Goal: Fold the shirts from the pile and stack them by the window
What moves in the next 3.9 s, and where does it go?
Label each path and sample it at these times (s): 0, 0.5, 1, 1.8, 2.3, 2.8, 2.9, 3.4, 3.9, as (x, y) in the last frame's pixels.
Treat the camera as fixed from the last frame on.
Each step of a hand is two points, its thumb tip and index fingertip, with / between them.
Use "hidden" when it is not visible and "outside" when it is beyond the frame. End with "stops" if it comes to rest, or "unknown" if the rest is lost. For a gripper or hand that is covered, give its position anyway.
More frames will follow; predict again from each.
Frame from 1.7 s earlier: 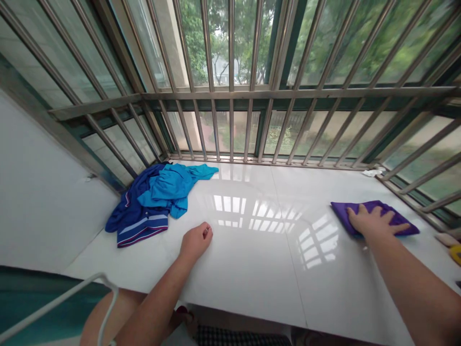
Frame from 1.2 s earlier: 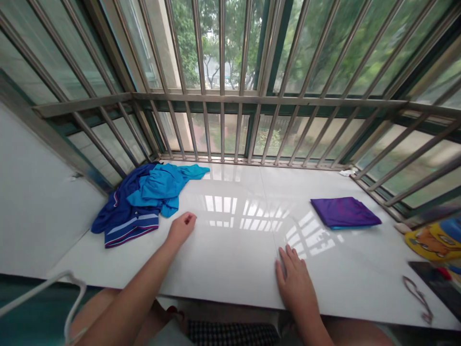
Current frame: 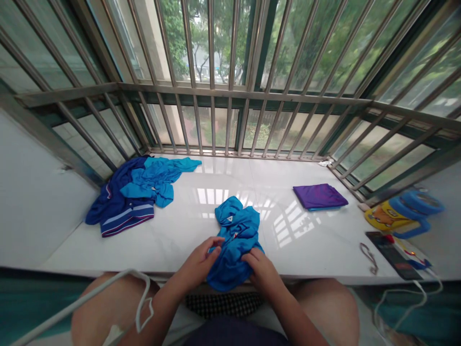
blue marathon T-shirt: (235, 242) (253, 250) (254, 230) (255, 242) (224, 251) (229, 218) (227, 217) (244, 222) (243, 224)
left hand: (221, 247)/(225, 239) (219, 207)/(217, 212) (209, 229)/(209, 237) (221, 257)/(222, 259) unknown
right hand: (250, 268)/(239, 262) (305, 259)/(295, 256) (265, 234)/(259, 221) (281, 213)/(282, 225) (346, 285)/(336, 271) (340, 144)/(333, 152) (319, 133)/(318, 135) (251, 206)/(254, 195) (246, 234)/(251, 218)

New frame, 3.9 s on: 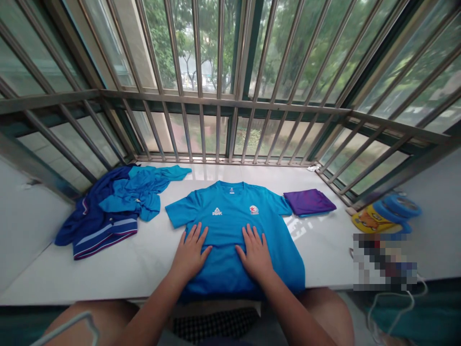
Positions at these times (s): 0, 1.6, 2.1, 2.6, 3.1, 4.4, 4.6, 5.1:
blue marathon T-shirt: (234, 235) (229, 241) (219, 244) (221, 250) (243, 232) (229, 235) (229, 235) (233, 234)
left hand: (208, 246)/(208, 228) (177, 220)/(174, 223) (180, 213)/(170, 206) (134, 199)/(133, 201) unknown
right hand: (237, 245)/(242, 228) (226, 260)/(229, 241) (263, 209)/(268, 203) (301, 213)/(299, 214) (361, 167)/(367, 164) (257, 244)/(260, 229) (245, 241)/(246, 227) (183, 219)/(184, 206)

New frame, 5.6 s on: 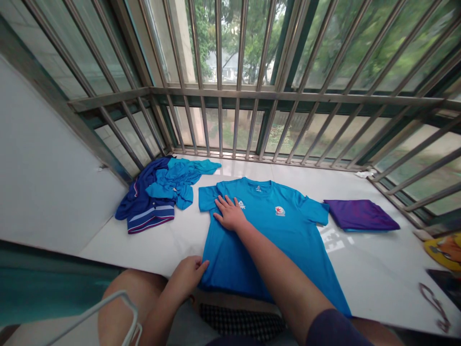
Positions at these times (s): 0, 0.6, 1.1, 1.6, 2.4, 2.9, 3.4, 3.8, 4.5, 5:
blue marathon T-shirt: (264, 237) (267, 240) (253, 239) (256, 241) (256, 240) (256, 239) (262, 241) (258, 242) stops
left hand: (207, 261)/(202, 273) (211, 236)/(213, 237) (203, 200)/(200, 204) (224, 223)/(224, 211) (211, 220)/(215, 221) (213, 212)/(209, 221) (267, 211)/(269, 213) (295, 207)/(299, 205) (293, 205)/(293, 197) (288, 203)/(293, 199)
right hand: (213, 214)/(215, 200) (213, 219)/(214, 205) (278, 220)/(283, 209) (278, 221)/(283, 209) (227, 184)/(229, 184) (231, 185)/(232, 183) (315, 212)/(320, 208) (320, 207)/(320, 208) (313, 227)/(308, 214) (313, 245)/(310, 241)

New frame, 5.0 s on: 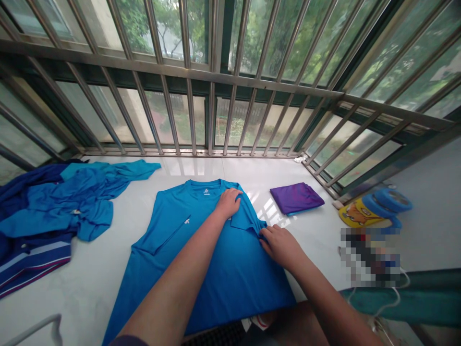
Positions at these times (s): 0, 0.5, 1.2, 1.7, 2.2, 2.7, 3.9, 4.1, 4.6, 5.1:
blue marathon T-shirt: (207, 252) (207, 253) (209, 250) (208, 249) (207, 264) (209, 261) (205, 263) (206, 262) (207, 259) (211, 274)
left hand: (238, 198)/(243, 193) (240, 222)/(240, 220) (187, 200)/(189, 196) (176, 185)/(176, 186) (159, 236)/(164, 235) (165, 214)/(164, 210) (182, 230)/(180, 213) (163, 230)/(161, 215) (151, 211)/(149, 210) (127, 270)/(143, 258)
right hand: (261, 239)/(259, 235) (260, 226)/(255, 223) (242, 207)/(242, 205) (237, 182)/(237, 182) (251, 227)/(247, 225) (246, 205)/(242, 201) (216, 225)/(218, 208) (236, 216)/(236, 203) (249, 206)/(249, 203) (272, 251)/(259, 241)

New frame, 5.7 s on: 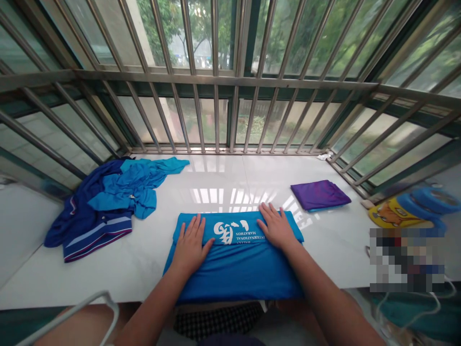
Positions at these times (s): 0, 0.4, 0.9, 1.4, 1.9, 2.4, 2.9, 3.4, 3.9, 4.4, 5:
blue marathon T-shirt: (236, 253) (233, 255) (231, 255) (230, 239) (232, 242) (233, 240) (257, 243) (231, 245) (227, 246) (224, 250) (264, 232)
left hand: (211, 239)/(205, 219) (196, 250)/(183, 225) (187, 230)/(187, 214) (187, 208)/(184, 208) (184, 251)/(187, 244) (187, 237)/(184, 220) (180, 242)/(182, 230) (187, 246)/(190, 236) stops
right hand: (258, 221)/(257, 207) (274, 240)/(265, 224) (275, 226)/(269, 213) (276, 211)/(273, 207) (288, 249)/(278, 234) (275, 229)/(287, 220) (304, 225)/(314, 226) (201, 248)/(200, 245) (219, 231)/(217, 220) (184, 309)/(186, 261) (280, 215)/(278, 213)

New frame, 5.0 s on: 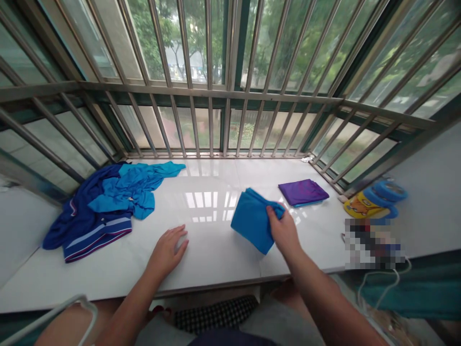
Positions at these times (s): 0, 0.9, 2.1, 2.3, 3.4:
blue marathon T-shirt: (255, 220) (301, 181) (301, 189) (301, 189) hidden
blue marathon T-shirt: (126, 192) (126, 192) (126, 192) (133, 194) (220, 233)
left hand: (186, 241)/(188, 234) (185, 241)/(188, 234) (159, 206)/(151, 201) (164, 216)/(165, 208) (122, 210)/(130, 201)
right hand: (268, 206)/(267, 206) (324, 171)/(324, 170) (260, 239)/(260, 229) (259, 238)/(260, 228) (292, 189)/(286, 195)

